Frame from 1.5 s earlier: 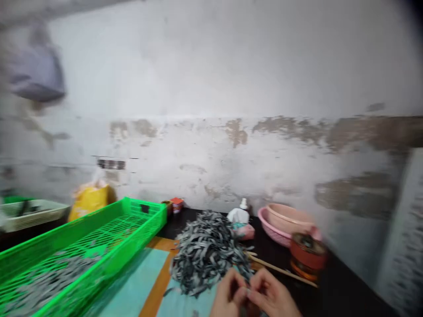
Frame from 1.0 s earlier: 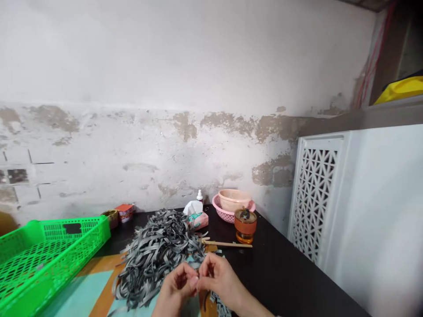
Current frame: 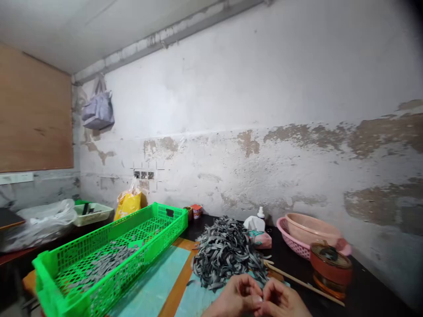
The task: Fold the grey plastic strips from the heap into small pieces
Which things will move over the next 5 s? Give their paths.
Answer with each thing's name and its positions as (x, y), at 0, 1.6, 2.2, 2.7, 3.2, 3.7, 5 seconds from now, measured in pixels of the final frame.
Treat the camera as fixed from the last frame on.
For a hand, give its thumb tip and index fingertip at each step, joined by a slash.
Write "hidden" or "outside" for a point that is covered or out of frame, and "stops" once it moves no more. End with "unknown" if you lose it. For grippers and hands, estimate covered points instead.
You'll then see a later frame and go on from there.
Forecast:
left hand: (262, 303)/(259, 297) (243, 282)/(247, 286) (258, 273)/(257, 278) (263, 284)/(260, 278) (263, 281)/(260, 278) (264, 283)/(261, 277) (262, 280)/(256, 274)
right hand: (256, 304)/(266, 303) (271, 279)/(272, 277) (266, 276)/(267, 269) (270, 274)/(272, 266) (274, 271)/(279, 269) (267, 274)/(273, 272) (269, 275)/(274, 270)

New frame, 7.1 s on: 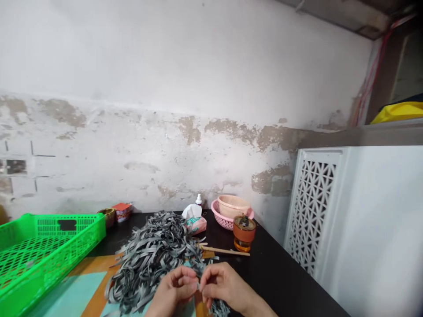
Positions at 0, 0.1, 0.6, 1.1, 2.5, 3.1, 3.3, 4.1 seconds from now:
grey plastic strip: (199, 286) (199, 285) (202, 286) (201, 286) (201, 269) (196, 273) (201, 277) (196, 276)
left hand: (199, 285)/(195, 278) (199, 284)/(195, 277) (201, 285)/(198, 280) (203, 284)/(199, 284) (195, 271)/(193, 269) (195, 276)/(193, 267) (200, 277)/(197, 278) (197, 277)/(190, 277)
right hand: (200, 293)/(200, 292) (201, 295)/(201, 292) (200, 290)/(205, 286) (200, 286)/(204, 287) (200, 285)/(201, 270) (201, 277)/(199, 280) (204, 270)/(202, 273) (196, 282)/(201, 278)

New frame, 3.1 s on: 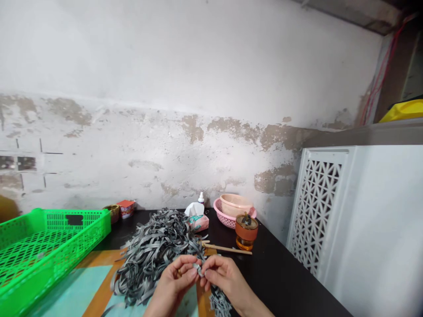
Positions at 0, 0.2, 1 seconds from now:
left hand: (198, 271)/(196, 262) (202, 273)/(200, 273) (200, 273)/(193, 272)

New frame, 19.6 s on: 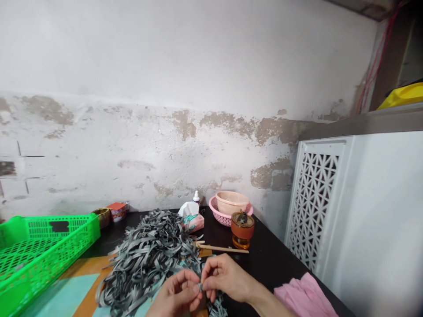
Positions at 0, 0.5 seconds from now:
grey plastic strip: (200, 287) (195, 276)
left hand: (203, 285)/(200, 286) (193, 276)/(188, 274)

